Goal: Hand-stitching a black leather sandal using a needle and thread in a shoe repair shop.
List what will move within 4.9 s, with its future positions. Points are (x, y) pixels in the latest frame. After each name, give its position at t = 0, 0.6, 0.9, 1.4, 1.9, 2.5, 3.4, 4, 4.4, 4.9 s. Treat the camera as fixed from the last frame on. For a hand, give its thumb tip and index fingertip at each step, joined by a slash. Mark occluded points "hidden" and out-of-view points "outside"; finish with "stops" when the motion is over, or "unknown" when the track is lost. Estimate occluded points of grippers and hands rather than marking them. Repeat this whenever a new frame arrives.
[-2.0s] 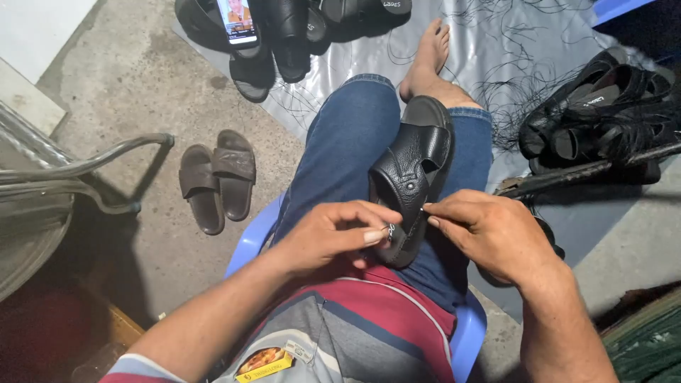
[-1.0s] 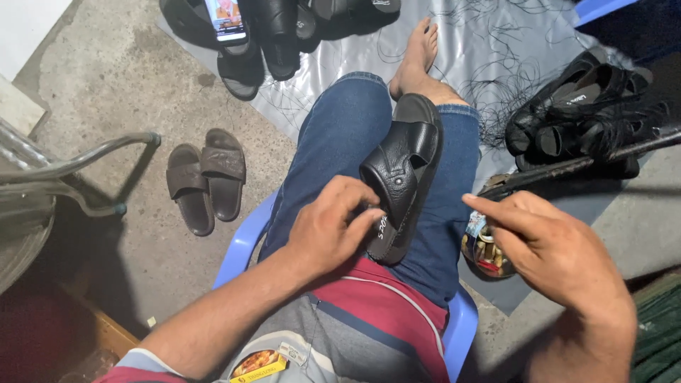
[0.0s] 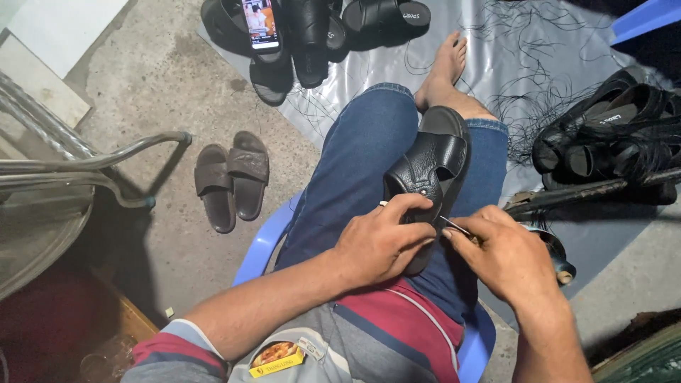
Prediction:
stitching awl with brass handle: (460, 229) outside (478, 239) (478, 228) (478, 232) (493, 253) (465, 219) (449, 219) (446, 216) hidden
left hand: (426, 242)/(432, 234) (409, 246)/(417, 238) (387, 230)/(393, 220) (347, 209)/(375, 209) (392, 229)/(409, 215) (349, 201)/(354, 179) (412, 213)/(406, 216) (412, 212)/(407, 216) (412, 212)/(410, 212) (440, 231)/(443, 217)
right hand: (449, 235)/(452, 224) (523, 235)/(523, 211) (457, 233)/(455, 223) (454, 215)/(449, 209) (451, 210)/(448, 205) (462, 251)/(464, 227) (477, 231)/(460, 207) (465, 231)/(446, 214) (463, 236)/(443, 217) (477, 238)/(461, 216)

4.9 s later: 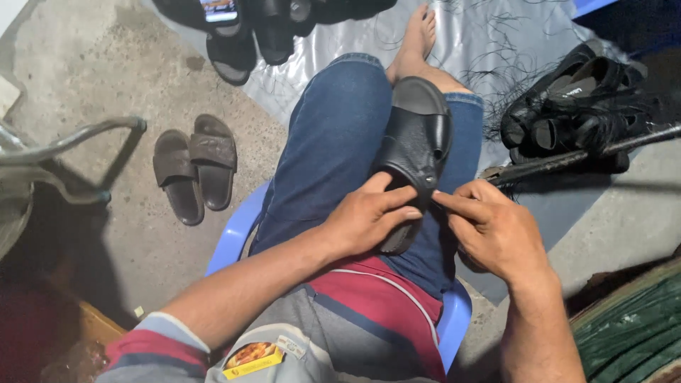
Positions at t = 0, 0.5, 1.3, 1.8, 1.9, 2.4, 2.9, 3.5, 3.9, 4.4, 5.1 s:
black leather sandal: (414, 157) (412, 152) (412, 149) (413, 150) (413, 156) (431, 156) (436, 157) (410, 161) (408, 166) stops
stitching awl with brass handle: hidden hidden hidden hidden hidden hidden hidden (435, 199) (431, 202) (430, 200) (451, 216)
left hand: (418, 211)/(420, 197) (433, 215)/(402, 194) (431, 208)/(411, 190) (428, 212)/(411, 188) (420, 227)/(409, 176) (415, 264)/(440, 223) (432, 250)/(453, 224) (373, 249)/(393, 228) (346, 236)/(350, 229) (379, 201)/(373, 185) (374, 215)/(408, 190)
right hand: (455, 216)/(438, 195) (451, 205)/(438, 194) (445, 198)/(439, 191) (444, 197)/(444, 193) (448, 198)/(450, 190) (464, 192)/(463, 190) (466, 196)/(464, 197) (439, 209)/(436, 195) (440, 211)/(429, 199) (437, 208)/(425, 196) (465, 229)/(440, 199)

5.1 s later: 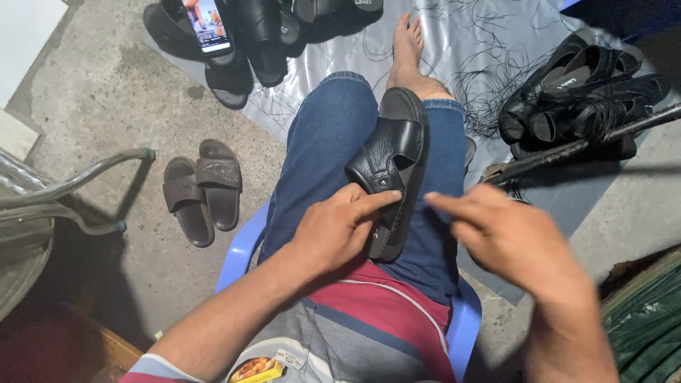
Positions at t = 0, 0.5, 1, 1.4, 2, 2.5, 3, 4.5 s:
stitching awl with brass handle: (439, 215) (455, 227) (449, 219) (478, 220) (450, 221) (449, 208) (452, 211) (419, 204)
black stitching thread: hidden (434, 222) (418, 222) (427, 226) (416, 215) (417, 203) (416, 201) hidden
left hand: (365, 221)/(396, 193) (415, 220)/(420, 208) (400, 231)/(404, 223) (394, 231)/(399, 223) (364, 217)/(367, 204) (315, 209)/(326, 213) (370, 203)/(374, 199) (388, 213)/(384, 213)
right hand: (455, 227)/(429, 200) (472, 236)/(439, 207) (431, 211)/(429, 208) (505, 215)/(506, 208) (420, 212)/(423, 204) (425, 204)/(424, 200) (421, 202)/(420, 199) (434, 212)/(412, 198)

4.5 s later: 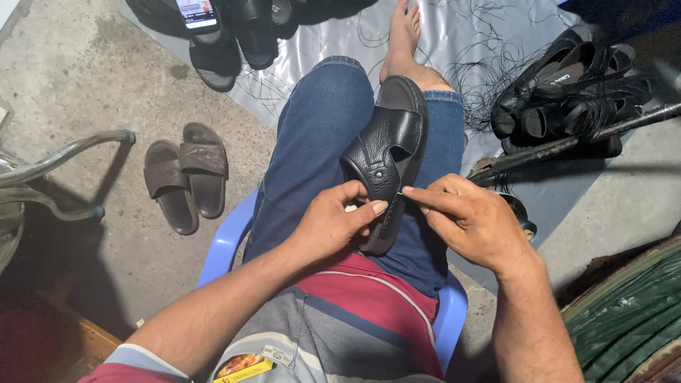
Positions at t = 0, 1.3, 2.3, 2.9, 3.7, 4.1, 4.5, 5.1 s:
stitching awl with brass handle: (413, 200) (403, 200) (407, 198) hidden hidden hidden (436, 195) (446, 199)
left hand: (381, 208)/(376, 207) (335, 213)/(339, 208) (364, 211)/(356, 202) (417, 208)/(421, 195) (390, 227)/(393, 221) (356, 223)/(355, 196) (277, 251)/(292, 267) (363, 208)/(364, 195)
right hand: (428, 209)/(406, 193) (409, 208)/(404, 194) (422, 209)/(407, 196) (478, 222)/(448, 188) (637, 204)/(618, 198) (468, 206)/(480, 176) (410, 190)/(406, 180) (416, 186)/(413, 179)

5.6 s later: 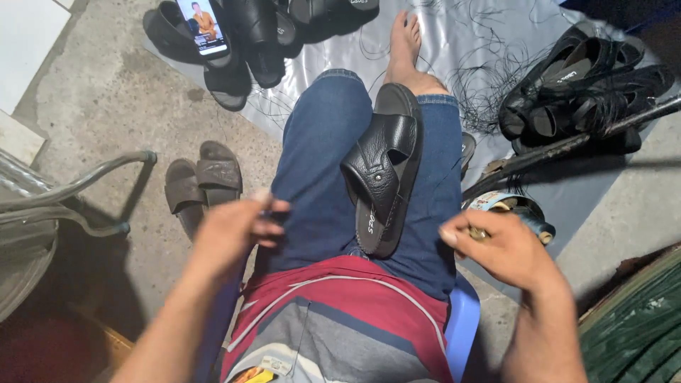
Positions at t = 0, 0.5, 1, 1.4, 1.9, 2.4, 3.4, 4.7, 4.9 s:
black leather sandal: (383, 167) (382, 167) (383, 164) (383, 164) (382, 164) (386, 164) (385, 160) (399, 161) (393, 161)
stitching awl with brass handle: (477, 233) (488, 218) (411, 196) (409, 194) (406, 193) hidden hidden (430, 194) (418, 199)
left hand: (263, 198)/(280, 204) (382, 217)/(369, 198) (380, 188)/(380, 189) (379, 188)/(378, 194) (379, 188)/(375, 198) (389, 220)/(389, 217) (393, 228)/(395, 208) (366, 263)/(381, 228) (345, 231)/(352, 222)
right hand: (448, 238)/(443, 235) (492, 218)/(476, 196) (426, 208)/(404, 190) (431, 206)/(401, 186) (433, 206)/(402, 187) (417, 210)/(405, 191) (413, 198)/(406, 192) (430, 200)/(430, 188) (424, 203)/(414, 192)

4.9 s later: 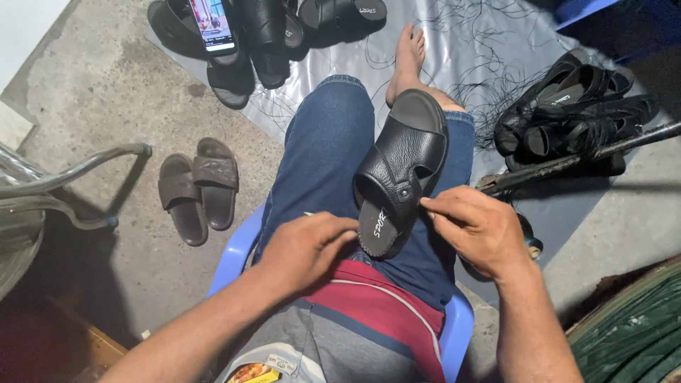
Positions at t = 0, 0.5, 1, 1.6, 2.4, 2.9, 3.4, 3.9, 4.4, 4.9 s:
black leather sandal: (402, 170) (396, 169) (393, 172) (390, 171) (397, 165) (395, 173) (397, 173) (391, 177) stops
stitching awl with brass handle: (426, 209) (419, 205) (413, 206) (429, 215) (453, 227) (421, 221) (434, 220) (448, 219) (449, 214) (454, 216)
black stitching thread: hidden (370, 215) (363, 213) hidden hidden (406, 218) hidden hidden hidden hidden
left hand: (352, 236)/(360, 227) (365, 221)/(373, 217) (376, 211)/(365, 207) (363, 223)/(397, 194) (405, 215)/(410, 209) (391, 233)/(396, 226) (389, 237)/(395, 229) (363, 232)/(367, 230) (344, 208)/(356, 200) (368, 212)/(374, 209)
right hand: (431, 213)/(422, 201) (424, 209)/(414, 199) (418, 212)/(408, 202) (482, 219)/(453, 189) (418, 235)/(427, 181) (413, 227)/(413, 221) outside/(675, 240) (422, 210)/(422, 202) (424, 205)/(421, 199) (424, 204)/(421, 200)

